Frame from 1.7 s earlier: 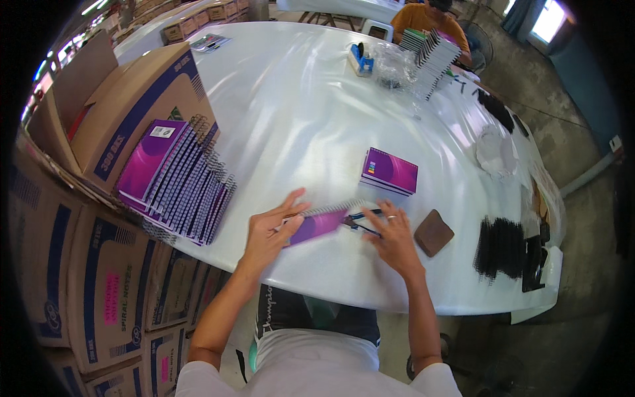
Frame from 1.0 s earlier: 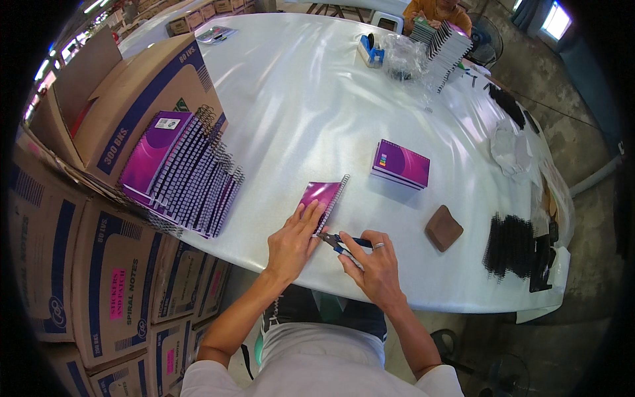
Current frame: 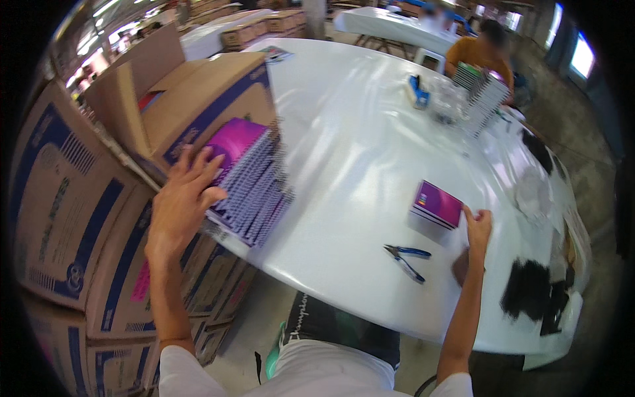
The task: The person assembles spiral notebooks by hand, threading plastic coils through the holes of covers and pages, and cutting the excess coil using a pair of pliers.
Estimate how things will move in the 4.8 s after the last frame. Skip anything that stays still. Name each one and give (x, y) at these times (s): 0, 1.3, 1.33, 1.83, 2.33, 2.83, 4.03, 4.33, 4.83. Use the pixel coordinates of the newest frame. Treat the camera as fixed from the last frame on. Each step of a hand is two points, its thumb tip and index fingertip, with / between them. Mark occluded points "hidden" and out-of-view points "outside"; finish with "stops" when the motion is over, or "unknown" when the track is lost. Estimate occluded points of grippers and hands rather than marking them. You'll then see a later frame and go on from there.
brown rubber pad: (460, 268) (460, 268) (460, 268) (460, 268) (460, 268) (460, 268) (457, 264) (416, 290) (402, 279)
purple notebook: (439, 202) (417, 236) (397, 256) (389, 270) (387, 275) (384, 274) (368, 285) (370, 281) (371, 276)
black spiral coil: hidden hidden hidden hidden (505, 273) (422, 281) (404, 313) (413, 305) (408, 296)
left hand: (225, 200)/(212, 155) (375, 251)/(355, 202) (375, 256)/(350, 207) (392, 281)/(405, 255) (386, 284)/(399, 260) (393, 284)/(403, 261) (381, 310)/(405, 283) (381, 298)/(400, 248) (374, 293)/(394, 242)
right hand: (459, 209)/(467, 211) (422, 255)/(429, 249) (408, 268)/(416, 261) (415, 277)/(426, 261) (512, 261)/(514, 260) (413, 285)/(414, 272) (456, 285)/(454, 265) (438, 301)/(418, 289) (424, 297)/(404, 280)

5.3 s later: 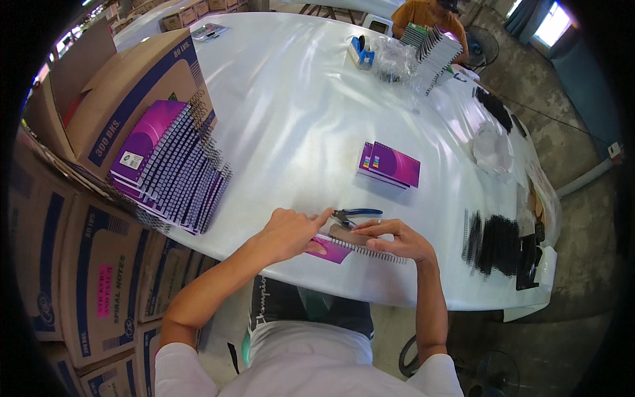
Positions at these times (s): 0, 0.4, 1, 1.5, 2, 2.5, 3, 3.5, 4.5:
blue-handled cutting pliers: (353, 215) (353, 215) (353, 215) (353, 215) (353, 215) (353, 215) (327, 244) (317, 243) (345, 212)
brown rubber pad: (350, 235) (338, 246) (337, 244) (321, 234) (329, 237) (425, 225) (422, 233) stops
purple notebook: (322, 247) (320, 252) (319, 249) (319, 249) (323, 248) (298, 216) (299, 206) (298, 205) (205, 126)
black spiral coil: (365, 251) (354, 264) (345, 259) (332, 254) (333, 250) (310, 209) (312, 206) (314, 204) (230, 124)
left hand: (322, 256)/(333, 204) (322, 265)/(335, 210) (312, 257)/(313, 197) (309, 256)/(302, 192) (306, 245)/(299, 192) (293, 222)/(298, 199) (301, 232)/(299, 202) (293, 231)/(299, 194) (190, 167)/(207, 113)
right hand: (366, 248)/(354, 235) (363, 262)/(345, 247) (362, 254)/(341, 242) (341, 253)/(327, 236) (343, 248)/(330, 235) (411, 237)/(418, 216) (327, 258)/(329, 235) (315, 257)/(315, 234) (347, 224)/(345, 207)

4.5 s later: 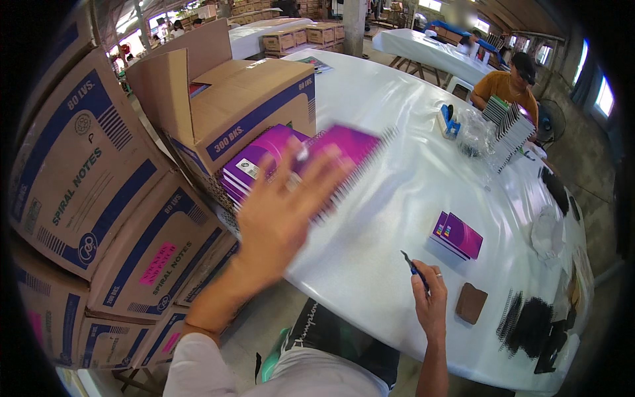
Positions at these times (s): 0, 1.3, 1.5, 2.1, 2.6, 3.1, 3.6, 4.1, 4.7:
brown rubber pad: (470, 303) (470, 303) (470, 303) (470, 303) (470, 303) (470, 303) (470, 303) (470, 303) (418, 307)
purple notebook: (329, 167) (266, 145) (267, 152) stops
purple notebook: (462, 235) (462, 235) (463, 233) (405, 283) (410, 287) (410, 288) (410, 288) (391, 299) (400, 295)
black spiral coil: hidden hidden hidden hidden (506, 306) (436, 300) (430, 305) (414, 326) (424, 320)
left hand: (308, 196)/(341, 160) (267, 193)/(277, 164) (287, 202)/(306, 167) (389, 289)/(372, 236) (402, 304)/(417, 286) (407, 301)/(417, 278) (408, 300)/(420, 278) (395, 323)/(407, 308) (397, 317)/(425, 269)
right hand: (413, 279)/(414, 263) (477, 233)/(490, 231) (467, 242)/(470, 251) (396, 292)/(405, 282) (508, 293)/(515, 295) (430, 303)/(432, 291) (421, 311)/(421, 302) (447, 318)/(449, 301) (430, 314)/(416, 302)

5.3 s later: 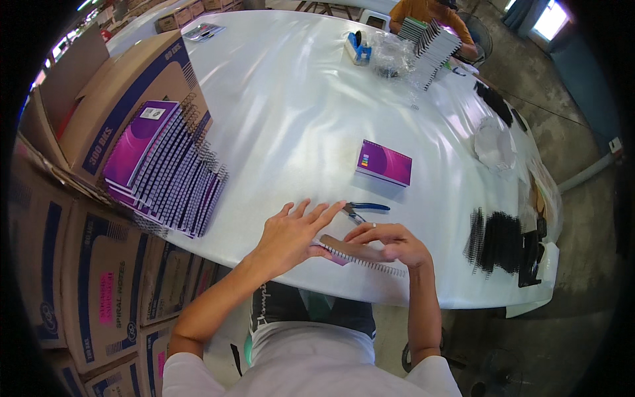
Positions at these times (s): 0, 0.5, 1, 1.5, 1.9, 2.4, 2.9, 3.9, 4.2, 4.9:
blue-handled cutting pliers: (361, 209) (361, 209) (361, 209) (361, 209) (353, 217) (314, 236) (352, 210) (367, 223) stops
brown rubber pad: (355, 249) (330, 236) (326, 229) (427, 226) (444, 219) stops
purple notebook: (317, 249) (317, 245) (318, 245) (308, 225) (295, 201) (300, 198) (195, 137) (137, 141) stops
purple notebook: (385, 162) (385, 162) (385, 162) (385, 162) (385, 162) (385, 162) (385, 162) (383, 161) (397, 162) (333, 240)
black spiral coil: (364, 263) (344, 255) (331, 246) (314, 214) (304, 198) (305, 195) (219, 135) hidden hidden hidden
left hand: (328, 259)/(341, 201) (319, 250)/(302, 186) (317, 249)/(293, 185) (302, 225)/(305, 207) (294, 222)/(288, 188) (292, 224)/(291, 188) (182, 190)/(190, 126) (273, 208)/(291, 176) (323, 202)/(333, 164) (348, 253)/(356, 213)
right hand: (378, 253)/(354, 243) (343, 238)/(337, 234) (339, 229)/(326, 223) (423, 231)/(427, 217) (348, 234)/(344, 213) (316, 249)/(308, 229) (353, 220)/(346, 208) (397, 165)/(403, 171) (410, 170)/(417, 171) (335, 254)/(345, 237)

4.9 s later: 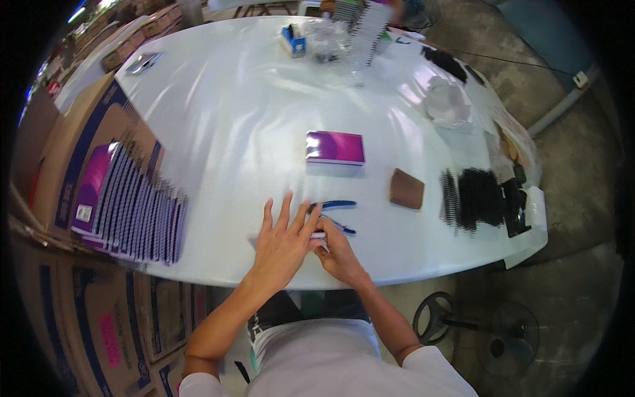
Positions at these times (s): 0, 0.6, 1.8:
purple notebook: (296, 236) (290, 242) (287, 248)
black spiral coil: hidden (451, 185) (325, 251)
left hand: (315, 245)/(312, 205) (317, 245)/(316, 216) (319, 257)/(323, 236)
right hand: (305, 249)/(310, 230) (429, 177)/(426, 174) (335, 262)/(329, 249)

